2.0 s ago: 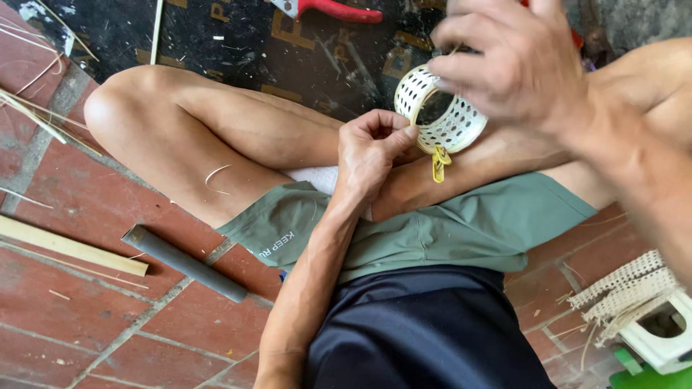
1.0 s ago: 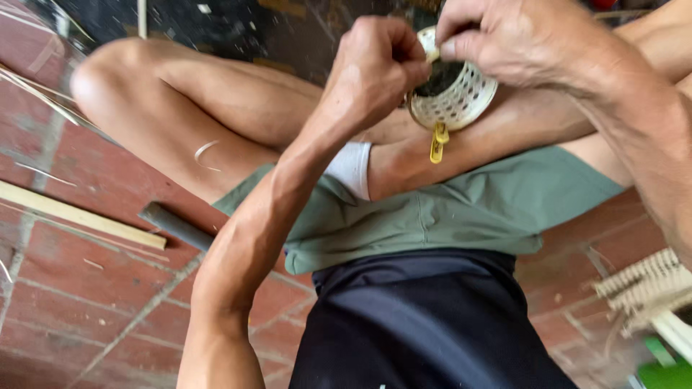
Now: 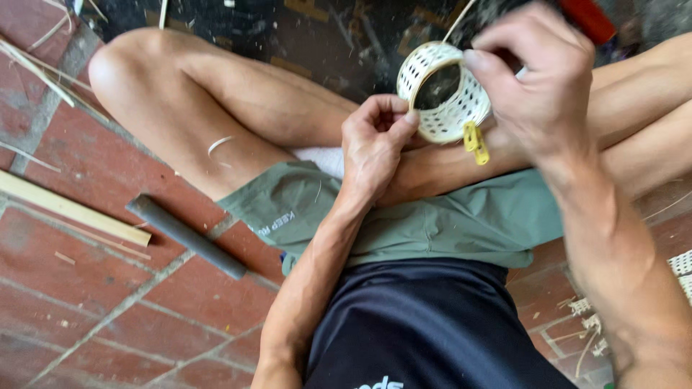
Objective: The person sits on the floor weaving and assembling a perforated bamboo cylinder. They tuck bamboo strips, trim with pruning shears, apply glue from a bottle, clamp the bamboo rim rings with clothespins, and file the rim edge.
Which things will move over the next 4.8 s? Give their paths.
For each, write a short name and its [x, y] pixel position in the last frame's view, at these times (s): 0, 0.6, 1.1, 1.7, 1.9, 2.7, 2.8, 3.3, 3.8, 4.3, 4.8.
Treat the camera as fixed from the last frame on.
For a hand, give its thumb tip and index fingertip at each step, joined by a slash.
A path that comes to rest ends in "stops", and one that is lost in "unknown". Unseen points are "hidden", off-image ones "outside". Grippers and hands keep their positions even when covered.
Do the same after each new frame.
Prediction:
perforated woven bamboo cylinder: [444, 93] [438, 89] [458, 96] [464, 98] [466, 100] [433, 62] [435, 56] [428, 57] [429, 60] [441, 65] [434, 64]
yellow clothespin: [475, 143] [476, 150] [486, 150] [486, 148] [486, 149] [488, 60] [499, 64] [501, 64] [509, 77] hidden hidden
left hand: [414, 113]/[409, 107] [425, 112]/[420, 110] [429, 114]/[424, 110] [430, 107]/[426, 104] [439, 87]/[432, 91] [400, 93]/[400, 94] [403, 99]/[402, 99] [407, 101]/[407, 101] [410, 98]/[410, 96] [416, 95]/[414, 95] [419, 90]/[418, 91]
right hand: [466, 62]/[471, 53] [432, 100]/[433, 95] [467, 59]/[473, 45] [468, 63]/[475, 58] [467, 65]/[475, 62] [441, 108]/[449, 87] [415, 95]/[423, 71] [398, 81]/[403, 66] [411, 54]/[417, 54] [456, 52]/[475, 40] [477, 35]/[494, 33]

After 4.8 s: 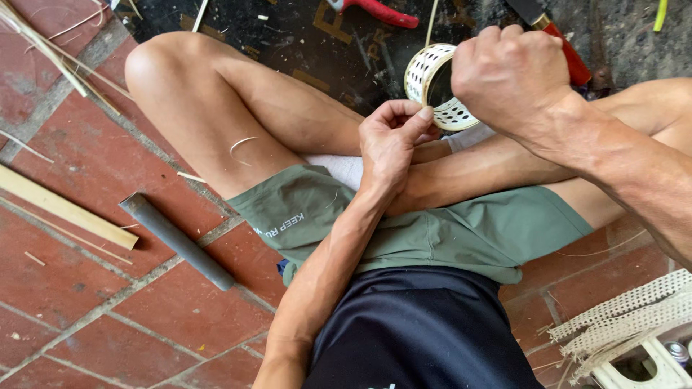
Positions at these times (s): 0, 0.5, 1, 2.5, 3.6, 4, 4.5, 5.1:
perforated woven bamboo cylinder: [441, 86] [437, 85] [458, 91] [469, 92] [461, 104] [459, 113] [456, 101] [445, 106]
yellow clothespin: hidden hidden [503, 123] [504, 132] [508, 124] [503, 118] [460, 96] hidden
left hand: [427, 109]/[425, 110] [431, 106]/[428, 109] [438, 110]/[431, 113] [463, 98]/[456, 92] [435, 102]/[427, 103] [429, 115]/[423, 121] [404, 101]/[403, 106] [418, 129]/[413, 133]
right hand: [480, 65]/[495, 64] [476, 61]/[490, 59] [456, 61]/[468, 48] [479, 94]/[482, 79] [473, 83]/[474, 77] [511, 82]/[513, 76] [523, 60]/[531, 58] [456, 91]/[462, 83]

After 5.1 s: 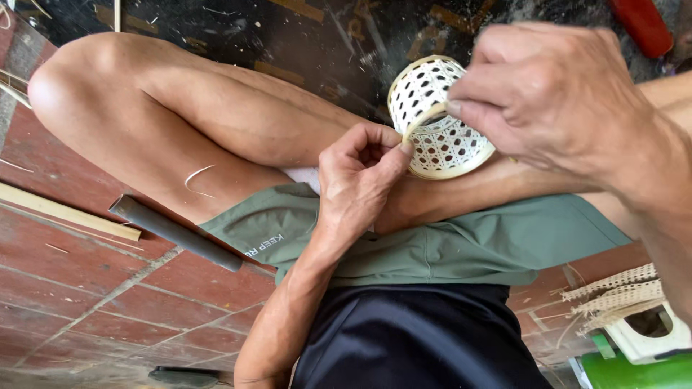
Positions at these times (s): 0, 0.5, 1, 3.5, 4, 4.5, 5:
perforated woven bamboo cylinder: [439, 119] [441, 117] [446, 128] [434, 130] [425, 134] [430, 140] [430, 134]
yellow clothespin: hidden hidden [500, 162] [471, 110] [477, 115] stops
red-handled pruning shears: hidden hidden hidden hidden [493, 186] [477, 195] [465, 192]
left hand: [407, 142]/[403, 144] [424, 119]/[410, 114] [418, 128]/[407, 120] [402, 119]/[407, 107] [401, 127]/[415, 85] [399, 126]/[433, 103] [402, 131]/[430, 102]
right hand: [451, 108]/[460, 96] [459, 105]/[461, 98] [457, 116]/[458, 104] [416, 23]/[450, 5] [488, 244]/[478, 219] [466, 237]/[485, 168] [460, 227]/[475, 170]

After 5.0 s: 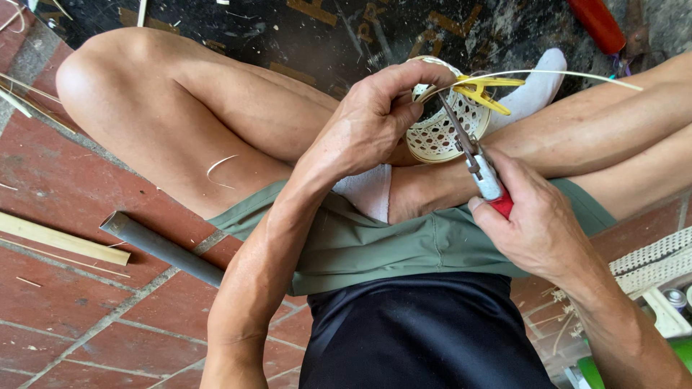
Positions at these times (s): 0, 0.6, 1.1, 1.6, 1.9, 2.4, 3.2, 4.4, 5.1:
perforated woven bamboo cylinder: [447, 111] [446, 111] [444, 111] [444, 111] [445, 108] [443, 106] [448, 93] [429, 85] [448, 93]
yellow clothespin: [486, 91] [485, 91] [485, 91] [486, 91] [484, 91] [485, 91] [477, 65] hidden [491, 68]
red-handled pruning shears: [479, 168] [484, 179] [475, 169] [474, 169] [476, 171] [484, 171] [537, 185] stops
left hand: [420, 112]/[447, 81] [416, 111]/[444, 83] [415, 109]/[447, 78] [419, 108]/[447, 74] [418, 108]/[416, 75] [421, 109]/[424, 95] [411, 99]/[409, 91] [421, 102]/[419, 94] [422, 101]/[417, 94]
right hand: [477, 200]/[486, 146] [485, 207]/[499, 143] [474, 200]/[495, 137] [472, 200]/[481, 146] [470, 195]/[474, 167] [481, 217]/[467, 187] [533, 216]/[570, 173] [445, 79]/[456, 68] [510, 97]/[521, 92]

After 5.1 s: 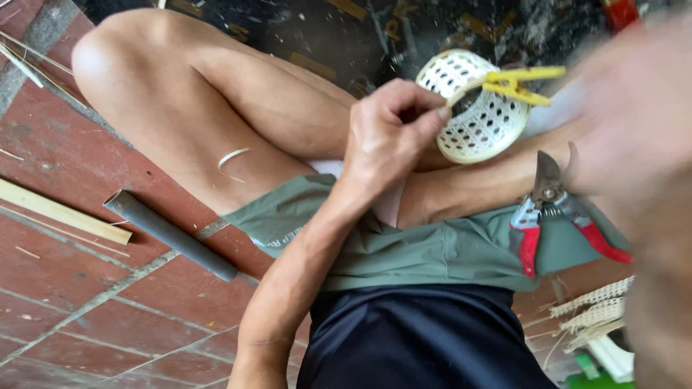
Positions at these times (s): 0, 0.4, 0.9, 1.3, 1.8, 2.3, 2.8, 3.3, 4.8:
perforated woven bamboo cylinder: [472, 106] [474, 118] [471, 127] [472, 128] [474, 132] [480, 116] [485, 125] [486, 194] [436, 288]
yellow clothespin: [521, 84] [517, 99] [511, 117] [508, 130] [501, 126] [481, 91] [496, 103] [499, 119] [459, 159]
left hand: [444, 112]/[440, 104] [438, 116]/[436, 107] [440, 121]/[438, 110] [440, 120]/[437, 114] [446, 119]/[442, 119] [435, 119]/[433, 116] [445, 132]/[444, 130] [430, 157]/[429, 161] [401, 279]/[410, 252]
right hand: [542, 120]/[554, 115] [460, 97]/[452, 92] [446, 101]/[441, 102] [458, 103]/[448, 99] [456, 115]/[453, 111] [500, 126]/[507, 106] [525, 161]/[527, 156] [541, 218]/[604, 110] [469, 214]/[494, 174]

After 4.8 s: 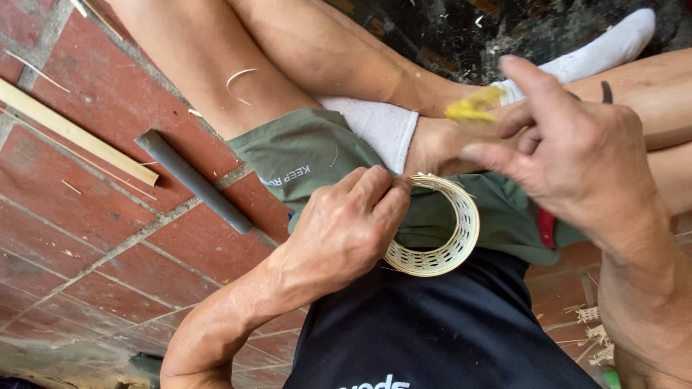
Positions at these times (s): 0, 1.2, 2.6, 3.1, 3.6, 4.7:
perforated woven bamboo cylinder: [428, 225] [436, 250] [454, 259] [433, 157] [401, 131] [407, 147]
yellow clothespin: [474, 106] hidden outside stops
glue bottle with red cap: hidden hidden hidden hidden outside [511, 135]
left hand: [393, 215]/[404, 184] [401, 281]/[407, 260] [416, 265]/[441, 230] [382, 143]/[387, 120] [365, 129]/[365, 102] [388, 152]/[379, 121]
right hand: [472, 146]/[503, 99] [455, 248]/[445, 232] [470, 239]/[474, 223] unknown

